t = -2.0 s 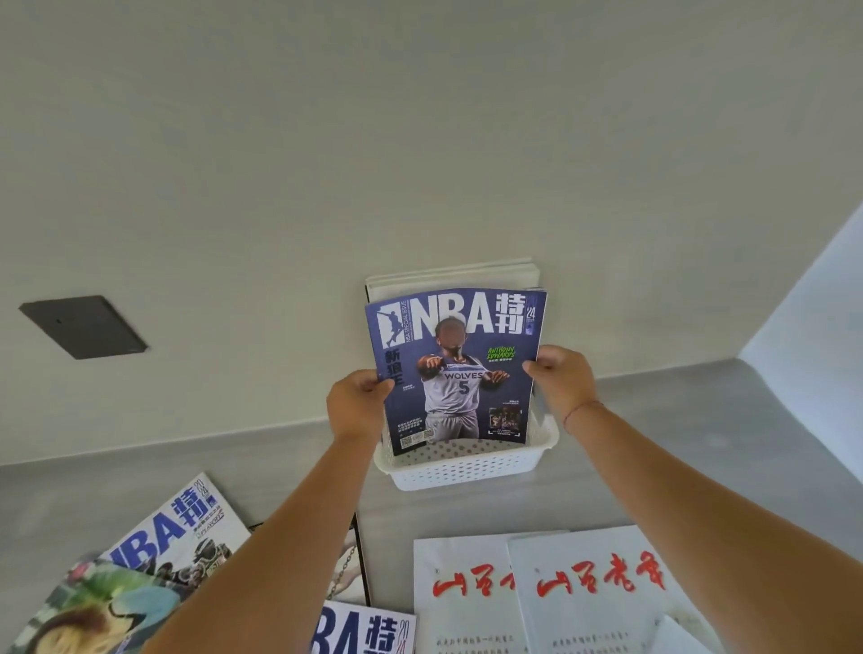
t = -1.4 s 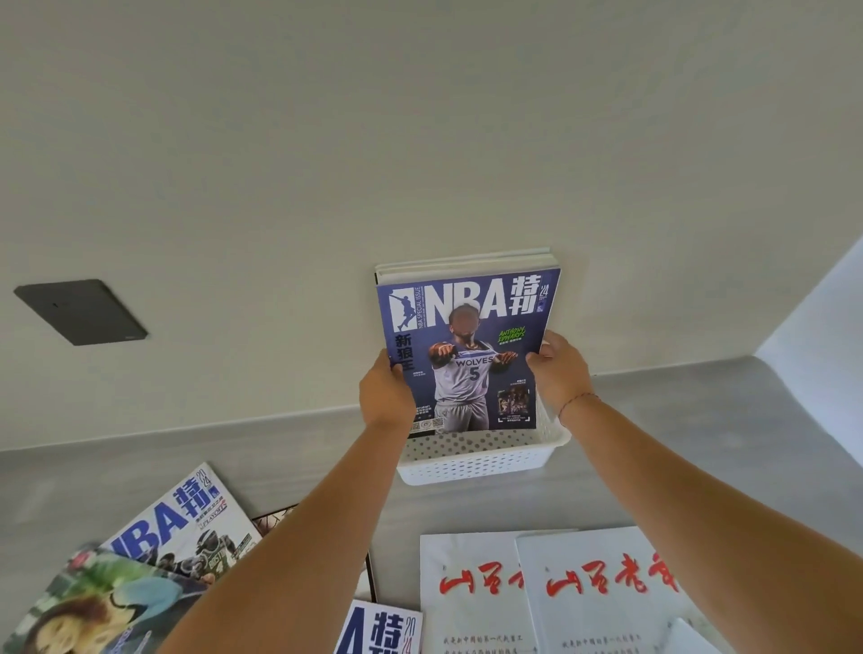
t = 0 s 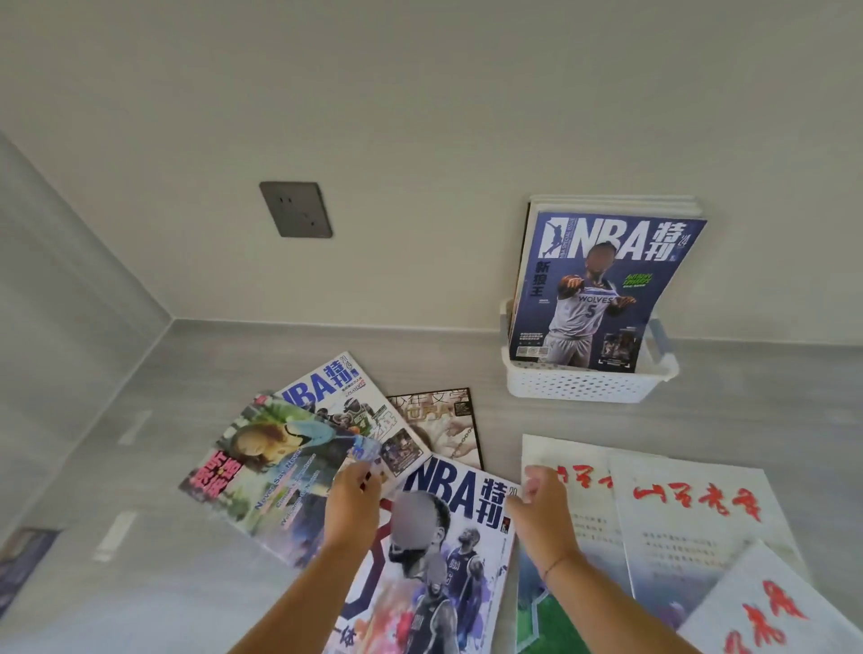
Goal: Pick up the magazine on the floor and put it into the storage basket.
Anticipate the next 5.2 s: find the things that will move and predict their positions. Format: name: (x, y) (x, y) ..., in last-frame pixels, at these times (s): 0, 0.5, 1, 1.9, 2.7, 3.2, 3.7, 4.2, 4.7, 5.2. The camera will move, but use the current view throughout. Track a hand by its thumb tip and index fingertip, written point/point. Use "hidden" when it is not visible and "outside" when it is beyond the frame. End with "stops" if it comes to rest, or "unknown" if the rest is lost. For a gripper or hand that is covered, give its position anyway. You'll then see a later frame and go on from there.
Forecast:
white NBA magazine with a large 3: (426, 561) (441, 564) (512, 537) (591, 260) (569, 310) (577, 306) (594, 298) stops
green magazine with woman and pink title: (283, 475) (283, 475) (283, 475) (283, 475) (283, 475) (283, 475) (283, 475) (289, 479) (298, 481) (399, 404)
left hand: (371, 475)/(376, 471) (345, 581)/(330, 547) (406, 575)/(402, 568) (527, 284)/(535, 272) (523, 309)/(535, 306) (517, 307)/(499, 299) (375, 427)/(367, 420) (248, 511)/(238, 516) (257, 494)/(259, 494) (343, 417)/(352, 419)
right hand: (510, 502)/(519, 473) (498, 565)/(487, 557) (554, 536)/(541, 506) (700, 257)/(692, 248) (655, 307)/(646, 290) (644, 313)/(653, 290) (511, 411)/(516, 385) (335, 453)/(341, 417) (339, 476)/(347, 456) (449, 422)/(444, 414)

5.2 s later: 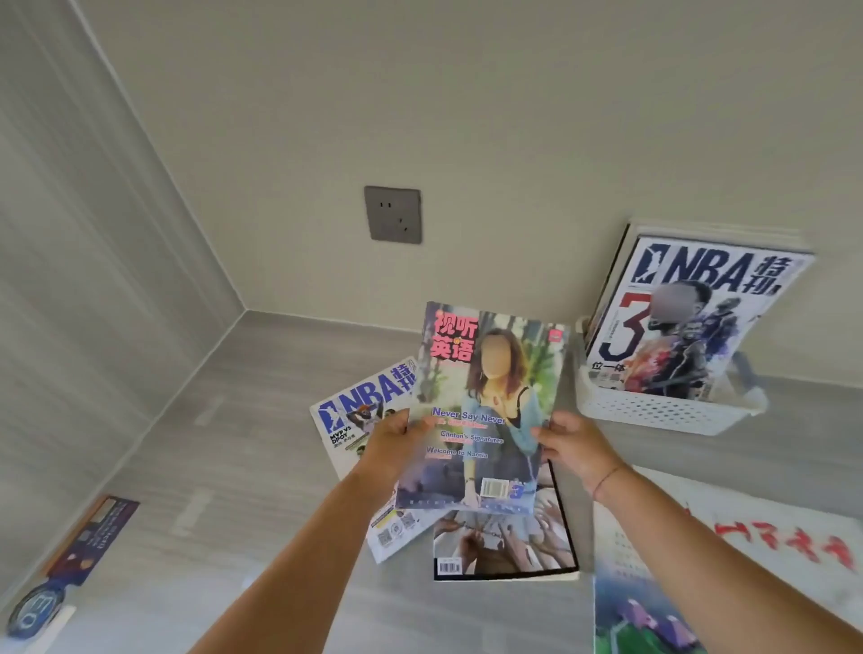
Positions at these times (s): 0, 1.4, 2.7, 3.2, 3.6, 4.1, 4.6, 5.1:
green magazine with woman and pink title: (483, 411) (672, 327) (670, 326) (670, 326) (670, 326) (670, 326) (670, 326) hidden
white NBA magazine with several players: (367, 438) (367, 438) (408, 458) (425, 479) (486, 469) (657, 378) (713, 306) (686, 327)
left hand: (433, 417)/(440, 421) (606, 330)/(614, 329) (362, 466)/(353, 466) (382, 465)/(372, 464) (444, 449)/(446, 438) (590, 380)/(597, 371) (632, 303)/(638, 294) (618, 321)/(617, 316)
right hand: (531, 435)/(526, 426) (721, 359)/(700, 359) (460, 448)/(461, 442) (476, 501)/(482, 477) (527, 482)/(527, 458) (720, 389)/(721, 369) (793, 316)/(781, 306) (751, 339)/(747, 336)

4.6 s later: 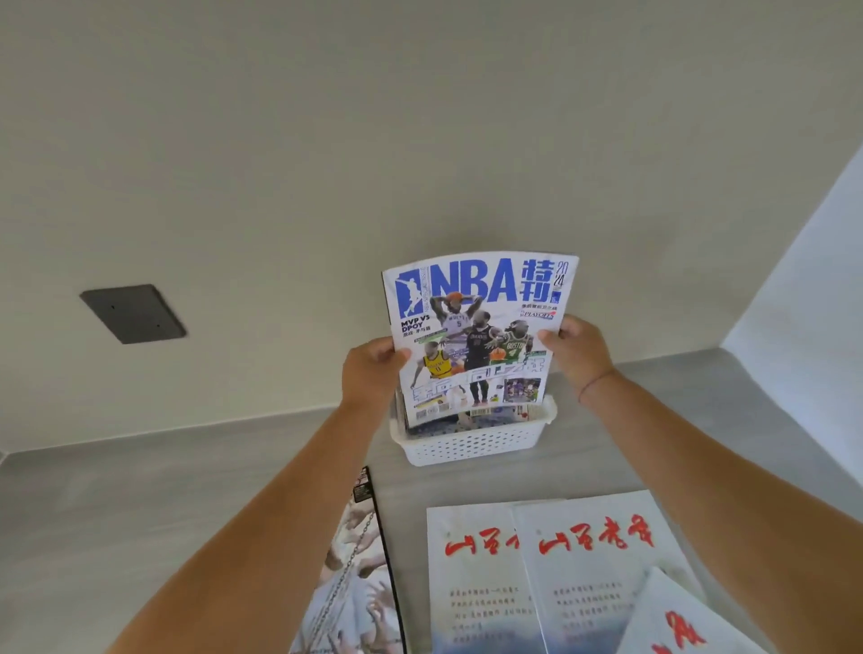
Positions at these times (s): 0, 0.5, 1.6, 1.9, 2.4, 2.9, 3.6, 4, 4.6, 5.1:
white NBA magazine with several players: (477, 337) (470, 356) stops
black-bordered magazine with girl and reaching hands: (353, 580) (353, 580) (353, 580) (353, 580) (306, 614) (343, 541) (464, 341) (460, 369) stops
left hand: (404, 354)/(410, 341) (411, 367)/(407, 363) (320, 502)/(291, 483) (268, 606)/(256, 599) (285, 623)/(274, 612) (298, 559)/(303, 546) (413, 366)/(408, 359) (406, 381)/(409, 368) (408, 376)/(411, 382) (481, 500)/(463, 491)
right hand: (539, 331)/(531, 323) (527, 353)/(523, 351) (460, 454)/(459, 423) (393, 581)/(397, 564) (372, 619)/(386, 576) (415, 558)/(403, 543) (524, 363)/(518, 357) (520, 377)/(508, 385) (509, 389)/(506, 384) (614, 517)/(630, 493)

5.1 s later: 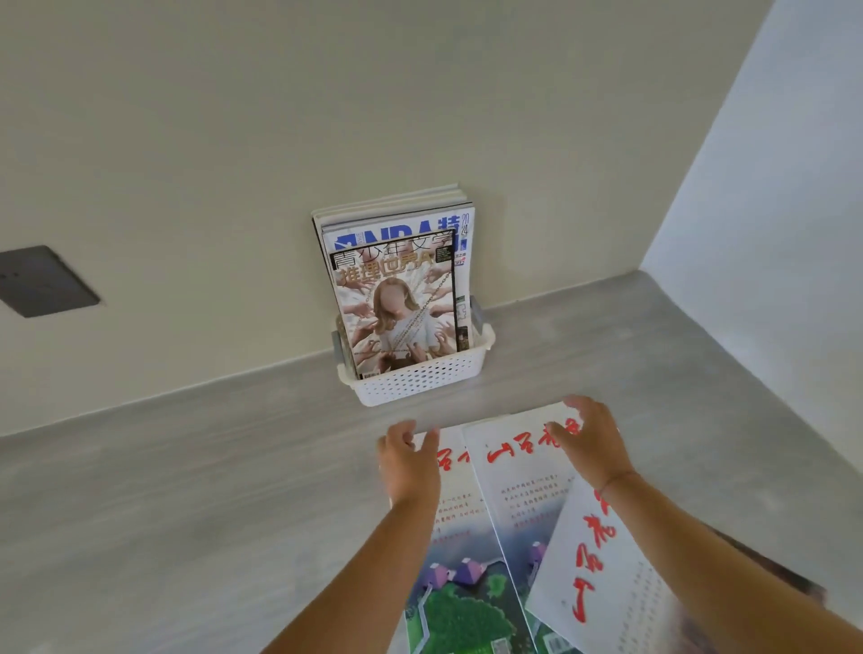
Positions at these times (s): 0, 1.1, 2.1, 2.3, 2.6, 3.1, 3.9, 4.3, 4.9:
white calligraphy magazine with red forest picture: (641, 593) (655, 622) (427, 256) (405, 250) (399, 280) (397, 274) (425, 308) stops
white calligraphy magazine with green landscape: (533, 506) (533, 506) (533, 506) (533, 506) (533, 506) (533, 506) (533, 506) (565, 527) (528, 445)
left hand: (431, 424)/(414, 419) (611, 629)/(598, 616) (352, 301)/(363, 306) (339, 302)/(349, 298) (342, 333)/(342, 328) (345, 320)/(346, 315) (474, 497)/(450, 488) (501, 498)/(492, 502) (483, 448)/(480, 432)
right hand: (549, 420)/(562, 399) (651, 556)/(702, 543) (494, 272)/(488, 271) (471, 273)/(467, 276) (466, 305)/(460, 305) (467, 305)/(461, 297) (615, 497)/(621, 476) (623, 512)/(618, 495) (585, 471)/(574, 459)

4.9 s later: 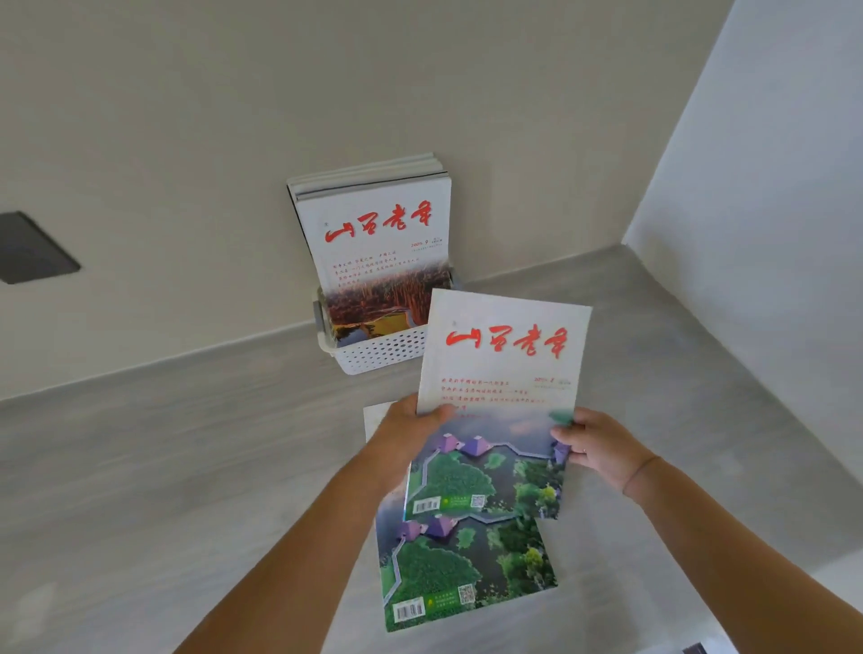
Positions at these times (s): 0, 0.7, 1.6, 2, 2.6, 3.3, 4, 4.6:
white calligraphy magazine with green landscape: (495, 407) (368, 215) (358, 232) (356, 272) (356, 272) (356, 272) (356, 272) hidden
white calligraphy magazine with green landscape: (458, 553) (458, 553) (458, 553) (458, 553) (446, 498) (445, 436) (371, 211) (379, 262)
left hand: (451, 409)/(451, 396) (322, 253)/(325, 254) (329, 283)/(321, 283) (326, 378)/(315, 373) (387, 477)/(387, 481) (392, 435)/(399, 420) (311, 239)/(310, 231) (323, 287)/(309, 285)
right hand: (551, 433)/(542, 421) (452, 246)/(445, 250) (447, 277)/(442, 273) (486, 368)/(504, 351) (491, 474)/(489, 461) (502, 439)/(497, 427) (445, 226)/(441, 221) (448, 268)/(456, 250)

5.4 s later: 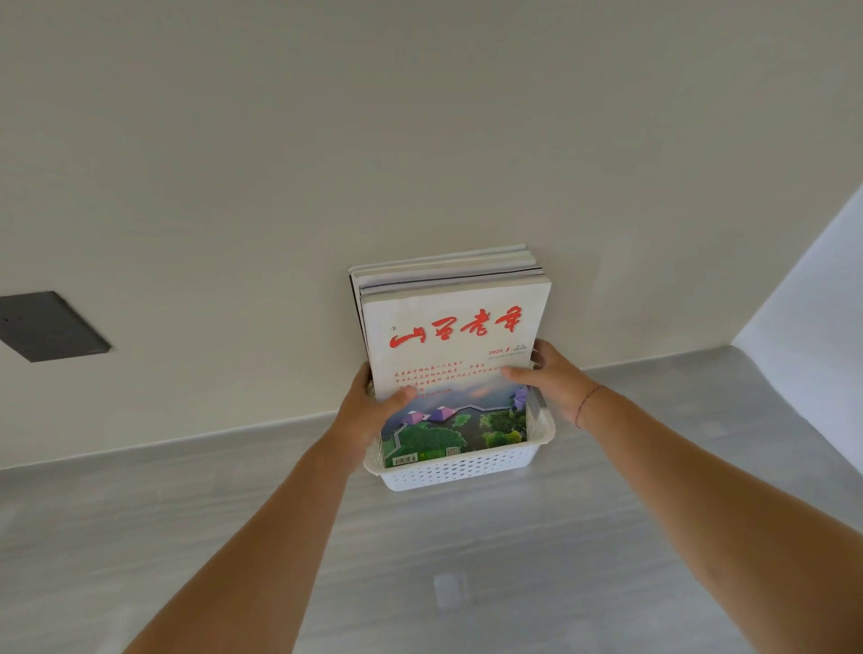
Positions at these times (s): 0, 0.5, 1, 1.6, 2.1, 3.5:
white calligraphy magazine with green landscape: (454, 375) (451, 378) (450, 376) (483, 404) (684, 471) outside
white plastic storage basket with magazines: (460, 468) (465, 462) (467, 465) (505, 519) (739, 615) outside
left hand: (417, 389)/(392, 362) (413, 396)/(388, 370) (414, 398)/(389, 372) (439, 428)/(425, 396) (653, 472)/(633, 430) outside
right hand: (499, 371)/(511, 345) (491, 368)/(499, 341) (485, 366)/(492, 339) (528, 401)/(531, 378) (791, 507)/(794, 478) outside

